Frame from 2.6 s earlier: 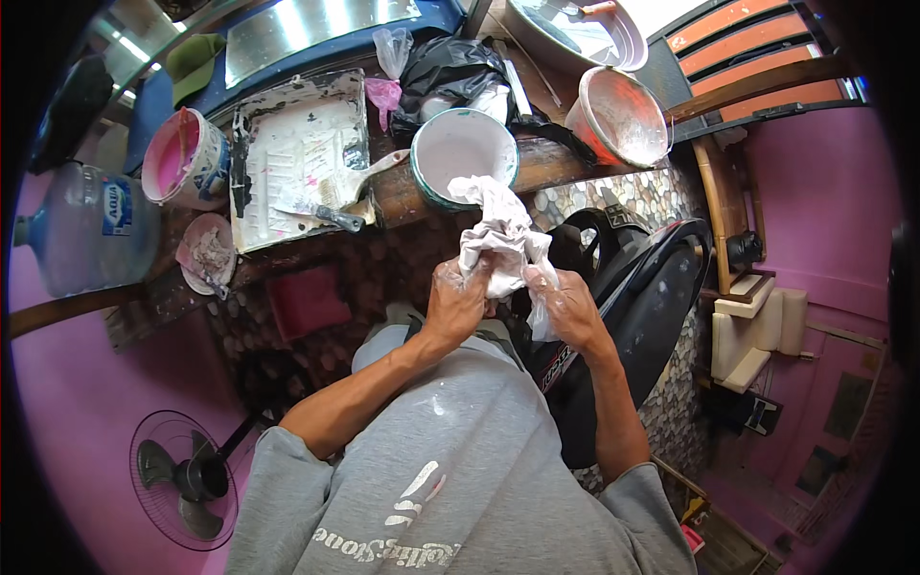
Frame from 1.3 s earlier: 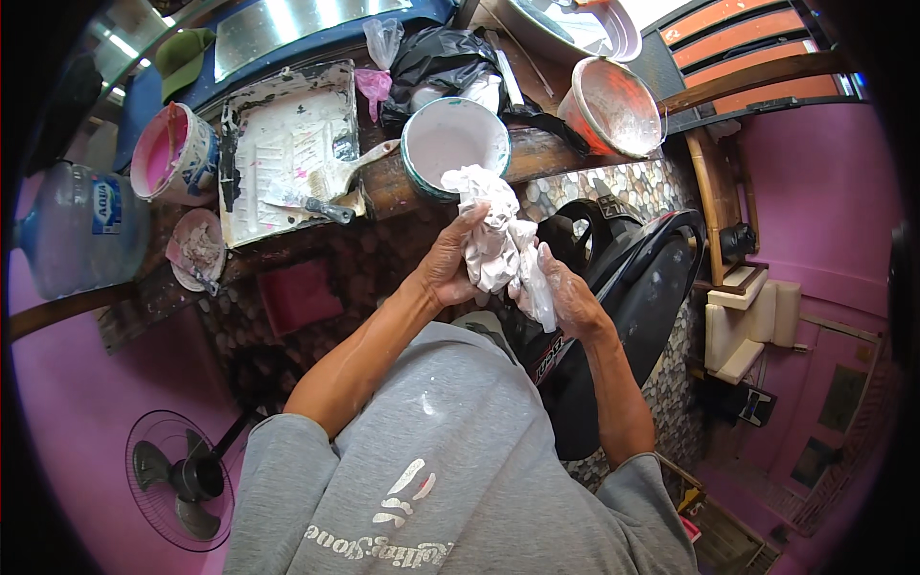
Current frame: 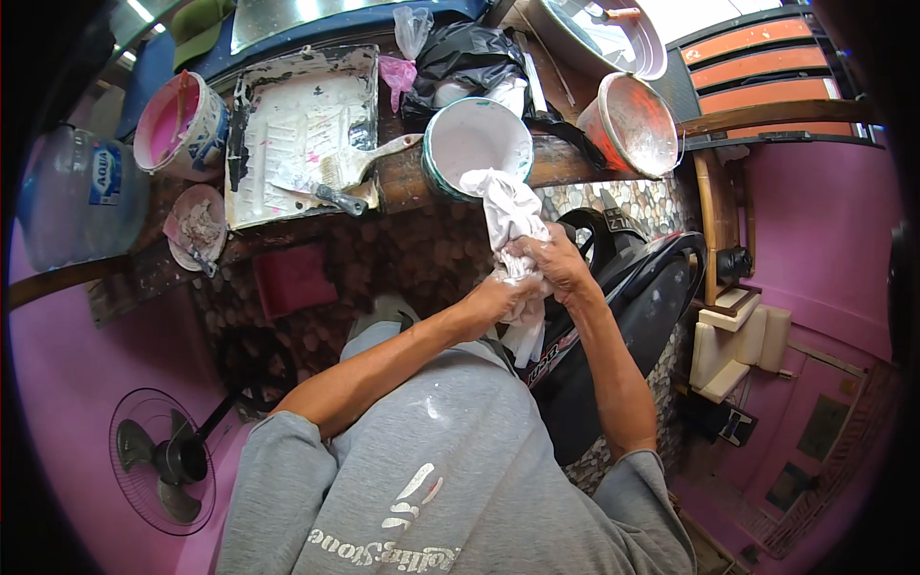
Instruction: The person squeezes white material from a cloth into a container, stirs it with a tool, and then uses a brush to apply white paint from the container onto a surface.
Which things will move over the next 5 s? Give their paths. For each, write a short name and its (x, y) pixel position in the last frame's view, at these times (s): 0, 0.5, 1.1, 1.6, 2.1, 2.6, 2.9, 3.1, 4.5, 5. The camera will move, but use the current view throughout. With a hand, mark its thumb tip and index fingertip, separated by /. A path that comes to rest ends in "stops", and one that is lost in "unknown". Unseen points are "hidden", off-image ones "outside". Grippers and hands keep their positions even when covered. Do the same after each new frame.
paint-covered white plastic bag: (517, 244) (526, 264) (529, 250) (521, 262) (517, 248) (516, 229) (517, 220) (520, 219) (536, 210) (537, 213)
left hand: (538, 273)/(538, 272) (544, 218)/(553, 225) (547, 201)/(547, 200) (533, 185)/(531, 198) (525, 200)/(530, 203) (532, 215)/(532, 207) (535, 230)/(536, 220) (540, 228)/(541, 224) (527, 190)/(516, 187) (499, 187)/(524, 189)
right hand: (506, 247)/(501, 240) (520, 246)/(517, 240) (522, 251)/(523, 247) (511, 264)/(511, 259) (513, 197)/(517, 206) (500, 196)/(502, 195) (502, 194)/(500, 188) (499, 196)/(498, 191) (522, 169)/(526, 186) (523, 176)/(526, 175)

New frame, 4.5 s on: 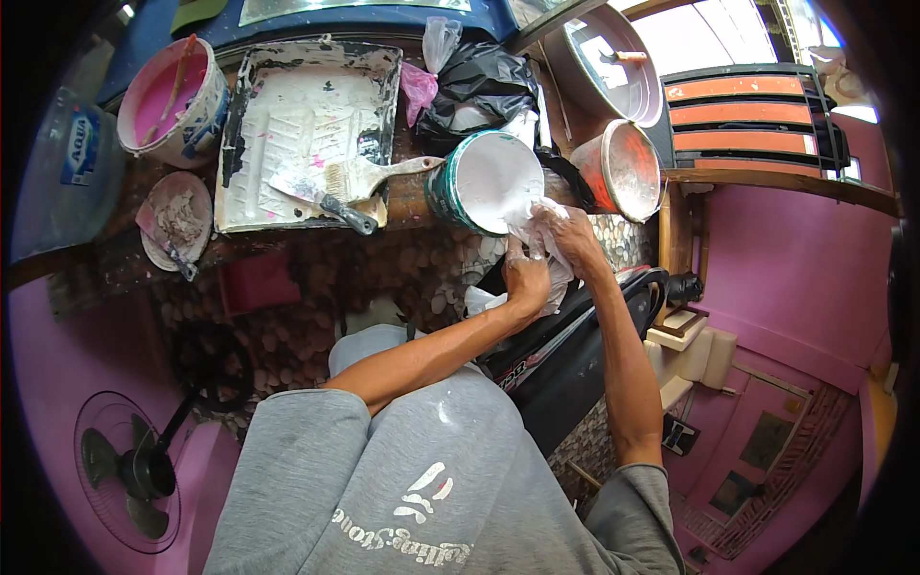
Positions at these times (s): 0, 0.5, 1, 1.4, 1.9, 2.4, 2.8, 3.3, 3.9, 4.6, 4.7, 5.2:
paint-covered white plastic bag: (539, 247) (538, 249) (536, 248) (534, 251) (519, 242) (510, 237) (526, 234) (506, 232) (504, 235) (514, 225) stops
left hand: (536, 229)/(520, 221) (505, 219)/(524, 221) (508, 215)/(532, 217) (510, 217)/(522, 217) (518, 215)/(524, 212) (510, 213)/(515, 212) (522, 216)/(514, 219) (511, 208)/(513, 210) (511, 219)/(512, 229) (506, 208)/(506, 218) (503, 205)/(504, 214) (522, 209)/(520, 218)
right hand: (534, 209)/(531, 222) (535, 216)/(534, 213) (525, 213)/(524, 215) (522, 214)/(522, 214) (521, 207)/(517, 204) (518, 205)/(516, 200) (539, 194)/(530, 212) (515, 205)/(518, 208) (525, 204)/(526, 206) (525, 211)/(522, 207) (526, 210)/(523, 207) (527, 202)/(522, 196)

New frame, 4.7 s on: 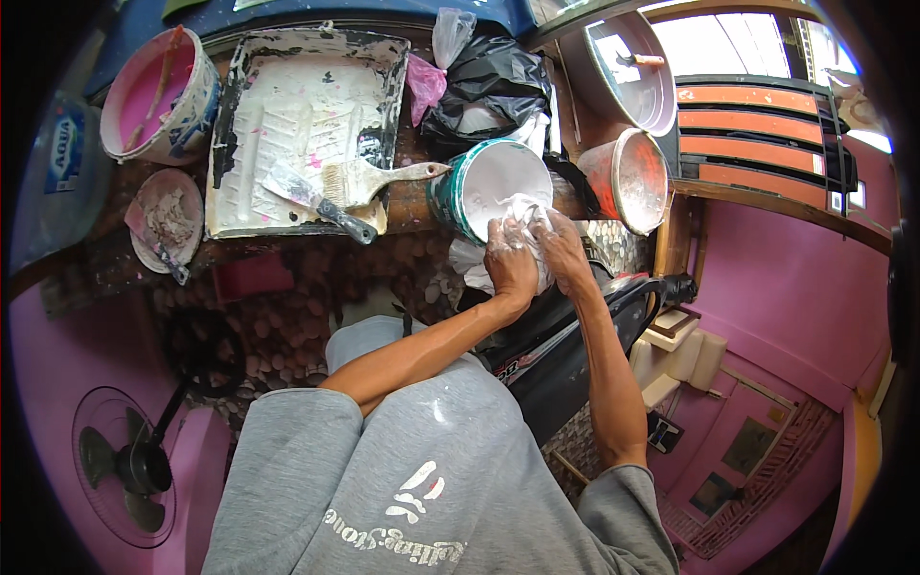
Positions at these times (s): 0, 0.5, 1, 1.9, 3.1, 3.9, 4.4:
paint-covered white plastic bag: (520, 237) (513, 239) (513, 245) (519, 247) (493, 246) (537, 296) (351, 190)
left hand: (509, 217)/(508, 225) (528, 223)/(525, 230) (529, 231)/(521, 231) (520, 240)/(524, 242) (482, 221)/(479, 227) (496, 291)/(499, 281) (290, 169)/(285, 171)
right hand: (531, 222)/(528, 217) (533, 215)/(528, 207) (532, 211)/(539, 212) (527, 208)/(535, 200) (480, 193)/(482, 182) (531, 264)/(523, 239) (407, 289)/(404, 270)

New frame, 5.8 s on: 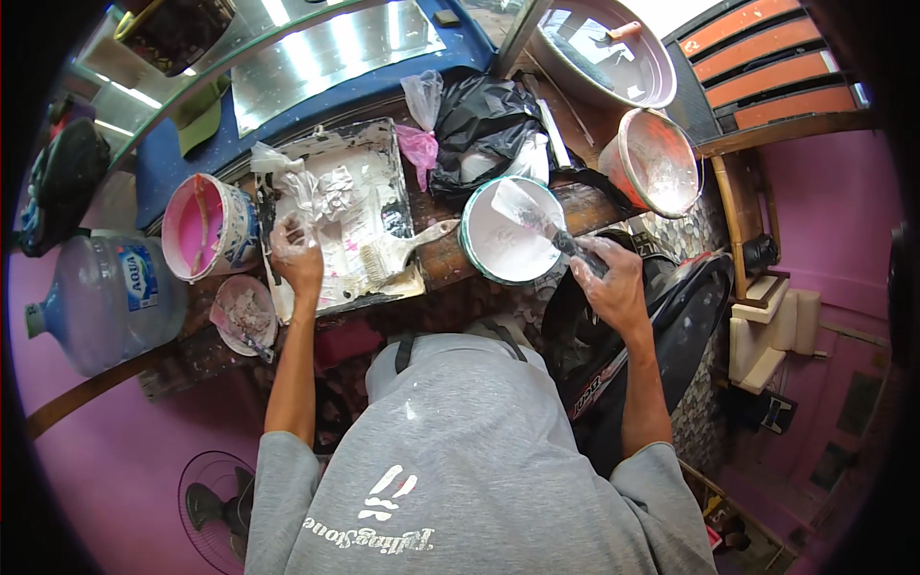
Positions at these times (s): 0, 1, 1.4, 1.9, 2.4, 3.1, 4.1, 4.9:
paint-covered white plastic bag: (309, 187) (304, 150) (347, 149) stops
putty knife with dark handle: (551, 230) (535, 245) (539, 234) (516, 244) (518, 245) (516, 240) (532, 240) (528, 243)
teal bucket of white paint: (512, 230) (512, 230) (512, 230) (511, 230) (510, 230) (510, 229) (529, 231) (537, 243)
left hand: (314, 223)/(301, 217) (326, 155)/(318, 163) (391, 177)/(379, 172) (476, 266)/(468, 262) (475, 263)/(467, 257) (476, 262)/(467, 256) (495, 250)/(480, 237) (498, 249)/(487, 230)
right hand: (573, 261)/(576, 243) (548, 257)/(553, 245) (550, 247)/(555, 239) (520, 251)/(521, 247) (521, 247)/(523, 244) (519, 234)/(521, 231) (534, 240)/(535, 235) (531, 247)/(532, 242)

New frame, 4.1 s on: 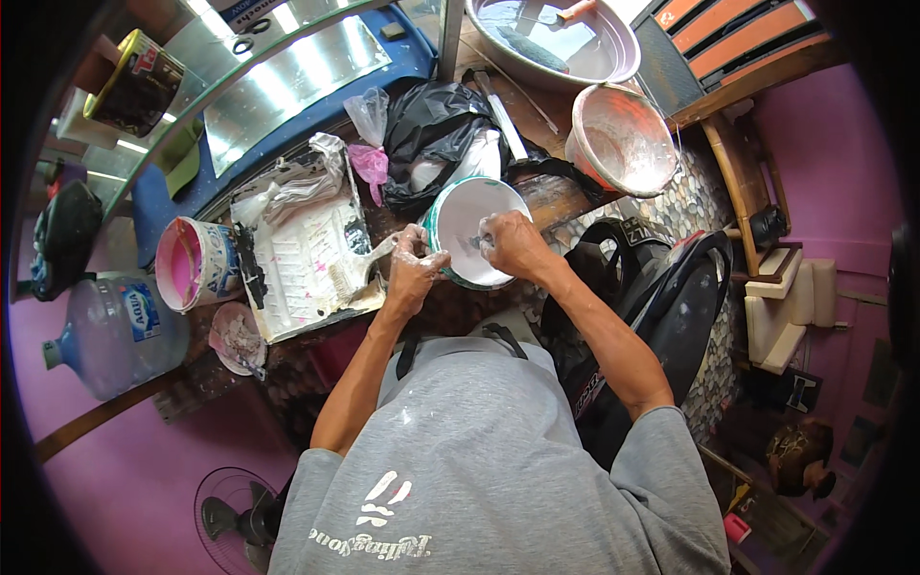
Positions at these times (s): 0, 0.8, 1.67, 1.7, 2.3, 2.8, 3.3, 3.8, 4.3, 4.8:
putty knife with dark handle: (483, 240) (478, 244) (479, 260) (477, 256) (482, 229) (479, 227) (482, 245) (479, 244) (478, 239) (478, 248)
left hand: (448, 255)/(432, 244) (448, 254)/(435, 237) (446, 248)/(435, 232) (445, 248)/(435, 232) (439, 249)/(430, 234) (430, 251)/(423, 232) (430, 250)/(423, 232) (436, 249)/(427, 234) (439, 243)/(430, 232) (451, 237)/(439, 230)
right hand: (488, 240)/(490, 234) (486, 247)/(487, 241) (491, 259)/(489, 252) (488, 255)/(487, 248) (486, 236)/(488, 230) (484, 235)/(486, 230) (491, 255)/(487, 252) (487, 247)/(486, 243) stops

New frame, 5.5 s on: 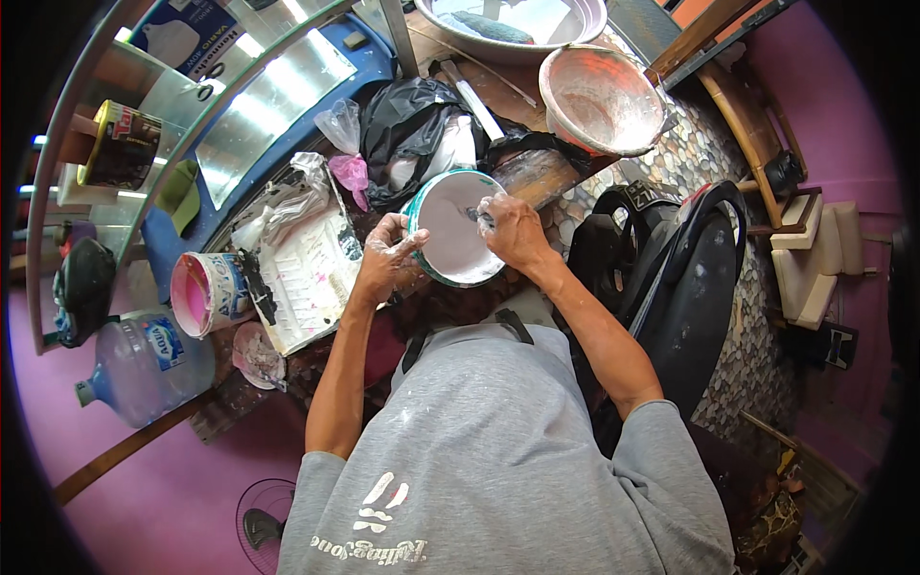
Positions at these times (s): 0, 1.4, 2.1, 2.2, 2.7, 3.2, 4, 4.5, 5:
putty knife with dark handle: (479, 216) (486, 222) (464, 222) (453, 232) (440, 244) (452, 226) (457, 233) (467, 240) (478, 225)
right hand: (486, 220)/(487, 212) (491, 226)/(495, 221) (469, 228)/(472, 225) (462, 236)/(463, 233) (454, 250)/(450, 247) (462, 235)/(460, 234) (465, 238)/(470, 232) (473, 239)/(477, 234) (482, 234)/(483, 229)

